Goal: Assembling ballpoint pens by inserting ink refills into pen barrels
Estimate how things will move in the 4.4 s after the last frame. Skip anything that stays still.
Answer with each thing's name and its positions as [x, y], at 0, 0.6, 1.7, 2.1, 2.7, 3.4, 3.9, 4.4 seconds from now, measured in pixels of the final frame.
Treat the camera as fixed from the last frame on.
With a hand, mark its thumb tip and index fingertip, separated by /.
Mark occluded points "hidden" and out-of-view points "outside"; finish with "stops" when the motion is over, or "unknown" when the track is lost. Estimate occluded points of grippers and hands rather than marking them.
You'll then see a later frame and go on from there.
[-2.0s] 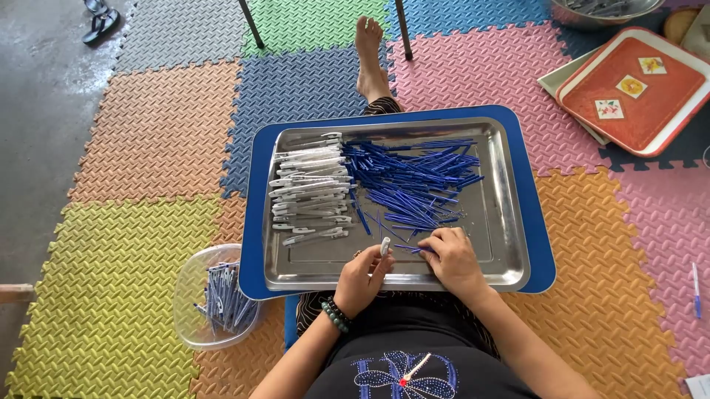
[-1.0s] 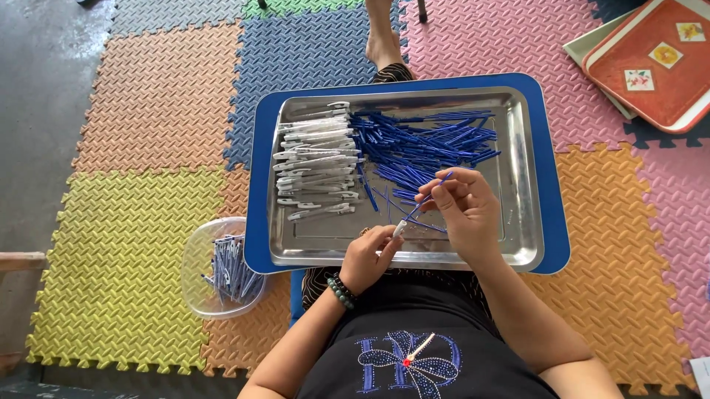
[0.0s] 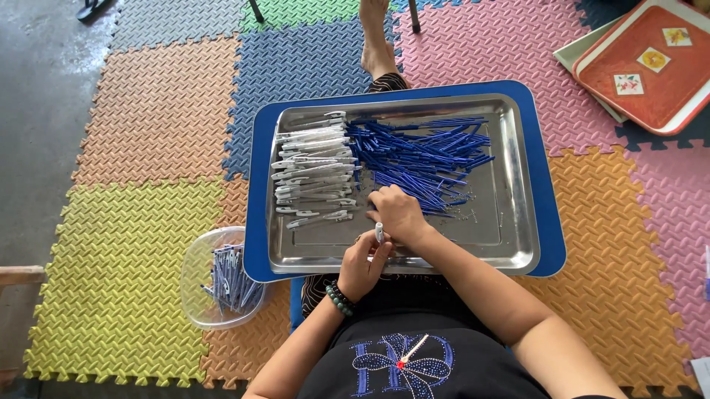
white and clear pen barrel: [377, 237] [378, 236] [379, 230] [384, 224] [374, 219] [387, 220] [390, 215] [392, 216]
left hand: [390, 243]/[389, 237] [388, 243]/[387, 237] [386, 239]/[386, 233] [388, 235]/[391, 228] [377, 233]/[382, 219] [384, 235]/[385, 215] stops
right hand: [369, 213]/[374, 204] [374, 209]/[375, 206] [382, 204]/[388, 198] [395, 183]/[398, 175] [419, 179]/[414, 167] [403, 181]/[404, 153] [402, 193]/[401, 163] [395, 198]/[402, 167]

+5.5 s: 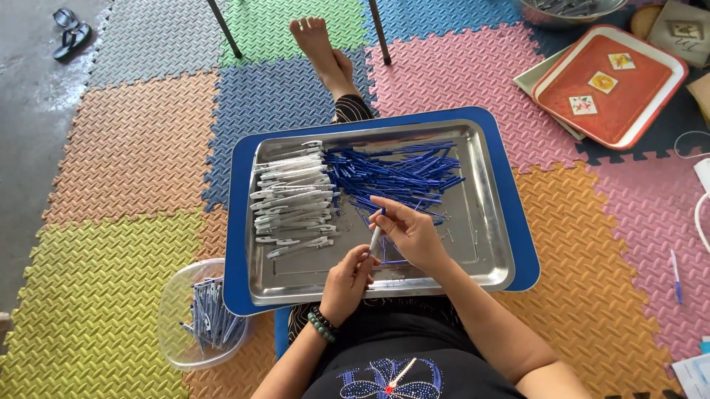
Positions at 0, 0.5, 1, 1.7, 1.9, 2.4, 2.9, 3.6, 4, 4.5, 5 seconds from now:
white and clear pen barrel: [374, 242] [375, 242] [376, 244] [379, 247] [380, 249] [380, 215] [375, 195] [371, 203] [369, 203] [373, 206] [207, 249]
blue pen plunger: [382, 214] [389, 214] [395, 216] [394, 205] [394, 201] [393, 192] [387, 160] hidden hidden hidden hidden
left hand: [370, 260]/[371, 249] [367, 259]/[370, 249] [367, 260]/[370, 250] [372, 264]/[375, 251] [371, 266]/[375, 254] [370, 239]/[374, 227] [365, 221]/[370, 204] [354, 221]/[364, 210] [355, 225]/[361, 210] [359, 228]/[362, 213] [214, 266]/[208, 261]
right hand: [378, 221]/[372, 197] [382, 218]/[379, 200] [387, 220]/[384, 206] [391, 218]/[387, 231] [394, 216]/[383, 230] [395, 175]/[390, 169] [392, 144]/[384, 140] [389, 172]/[387, 177] [389, 172]/[386, 179] [391, 175]/[392, 190] [400, 216]/[398, 212]

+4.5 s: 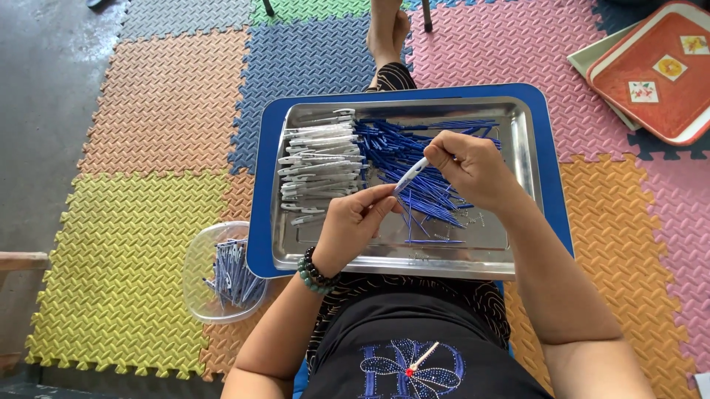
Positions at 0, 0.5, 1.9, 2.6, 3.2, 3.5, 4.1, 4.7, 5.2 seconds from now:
white and clear pen barrel: [407, 178] [232, 208] hidden hidden hidden hidden hidden hidden hidden
white and clear pen barrel: hidden hidden hidden [315, 205] [341, 218] [372, 230] stops
left hand: [390, 201]/[394, 185] [238, 226]/[232, 221] [305, 211]/[302, 200] [315, 211]/[298, 198] [358, 218]/[353, 212] [382, 233]/[381, 218] [384, 234]/[383, 229] stops
right hand: [430, 147]/[429, 163] [433, 192]/[430, 188] [375, 221]/[371, 215] [390, 244]/[388, 235] [373, 222]/[372, 210] [376, 228]/[376, 220] stops

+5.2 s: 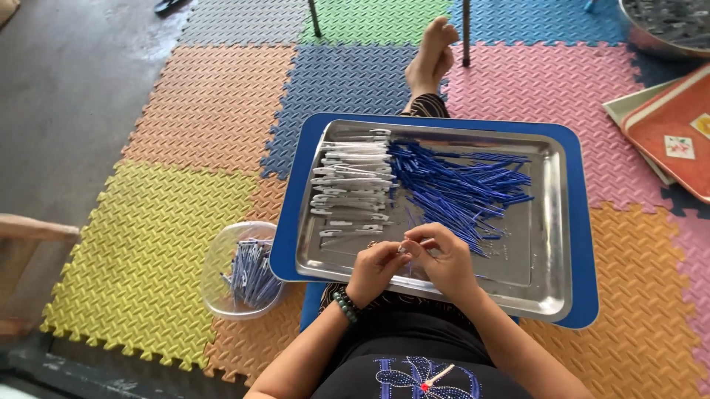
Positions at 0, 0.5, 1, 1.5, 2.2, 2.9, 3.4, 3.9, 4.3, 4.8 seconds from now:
white and clear pen barrel: [399, 252] [399, 254] [400, 254] [401, 255] [402, 250] [398, 246] [339, 210] [335, 173] [401, 218] [420, 239]
thin blue ink refill: hidden hidden hidden hidden hidden hidden hidden [430, 230] [461, 215] [461, 193]
left hand: [410, 258]/[406, 252] [404, 258]/[404, 256] [406, 259]/[409, 252] [407, 261]/[412, 250] [407, 259]/[409, 240] [405, 256]/[406, 237] [344, 207]/[347, 200] [337, 172]/[335, 153] [409, 222]/[408, 205] [426, 246]/[426, 230]
right hand: [403, 243]/[406, 236] [392, 237]/[393, 232] [402, 243]/[404, 238] [409, 251]/[408, 248] [432, 229]/[435, 226] [437, 227]/[435, 223] [446, 230]/[443, 224] [438, 219]/[437, 213] [482, 184]/[482, 179] [491, 170]/[493, 161]

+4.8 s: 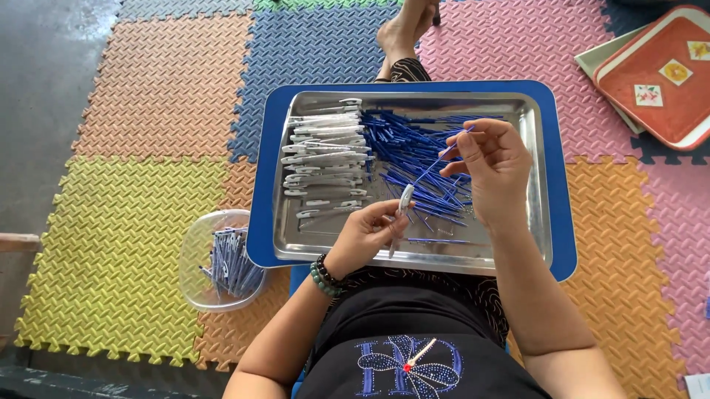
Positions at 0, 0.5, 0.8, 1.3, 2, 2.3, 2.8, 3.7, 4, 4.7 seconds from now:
white and clear pen barrel: [401, 213] [401, 212] [395, 216] [377, 209] [383, 216] [379, 214] [379, 219] [392, 222] [391, 218] [401, 208]
blue pen plunger: hidden hidden hidden hidden [447, 168] [394, 211] [396, 212] [402, 197] [408, 195] [425, 177]
left hand: [406, 220]/[406, 203] [403, 223]/[406, 206] [399, 226]/[403, 207] [385, 220]/[365, 183] [389, 224]/[375, 188] [388, 223]/[383, 200] [387, 222]/[387, 215] [396, 229]/[399, 213] [393, 226]/[396, 211] [390, 226]/[397, 212]
right hand: [466, 134]/[468, 125] [449, 137]/[455, 123] [431, 179]/[425, 169] [441, 160]/[442, 153] [435, 166]/[434, 164] [397, 215]/[396, 210] [386, 223]/[389, 215] [395, 204]/[396, 193] [407, 198]/[406, 186] [419, 182]/[428, 163]

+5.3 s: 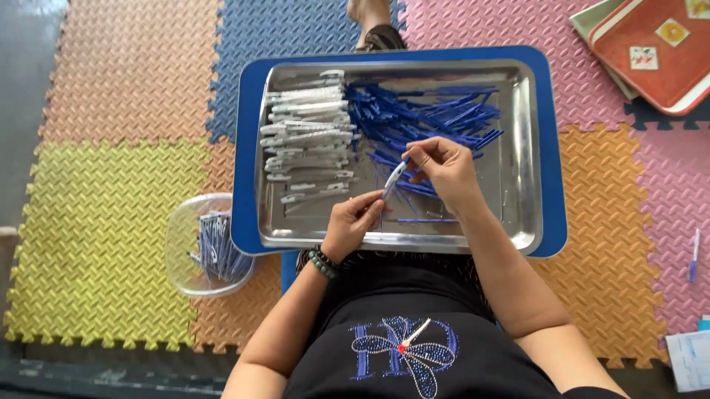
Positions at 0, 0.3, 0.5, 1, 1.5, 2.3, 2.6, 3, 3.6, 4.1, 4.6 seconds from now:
white and clear pen barrel: hidden hidden hidden hidden [319, 198] [320, 199] [322, 205] [321, 211] [317, 196] [364, 207] [371, 209]
white and clear pen barrel: hidden hidden hidden hidden hidden hidden [314, 195] [307, 208] [310, 217] [317, 212] [317, 212]
left hand: [381, 203]/[384, 192] [380, 202]/[383, 191] [380, 203]/[384, 192] [335, 202]/[338, 185] [200, 228]/[191, 217] [309, 211]/[298, 198] [305, 219]/[293, 207] [318, 222]/[308, 202] [300, 211]/[304, 201] [359, 211]/[368, 204] [365, 215]/[374, 208]
right hand: [411, 146]/[410, 149] [405, 152]/[403, 157] [406, 156]/[407, 161] [409, 167]/[408, 159] [400, 225]/[407, 221] [407, 208]/[403, 205] [408, 207]/[404, 203] [405, 209]/[402, 204] [406, 210]/[401, 208] [406, 182]/[411, 173] [394, 197]/[391, 190]

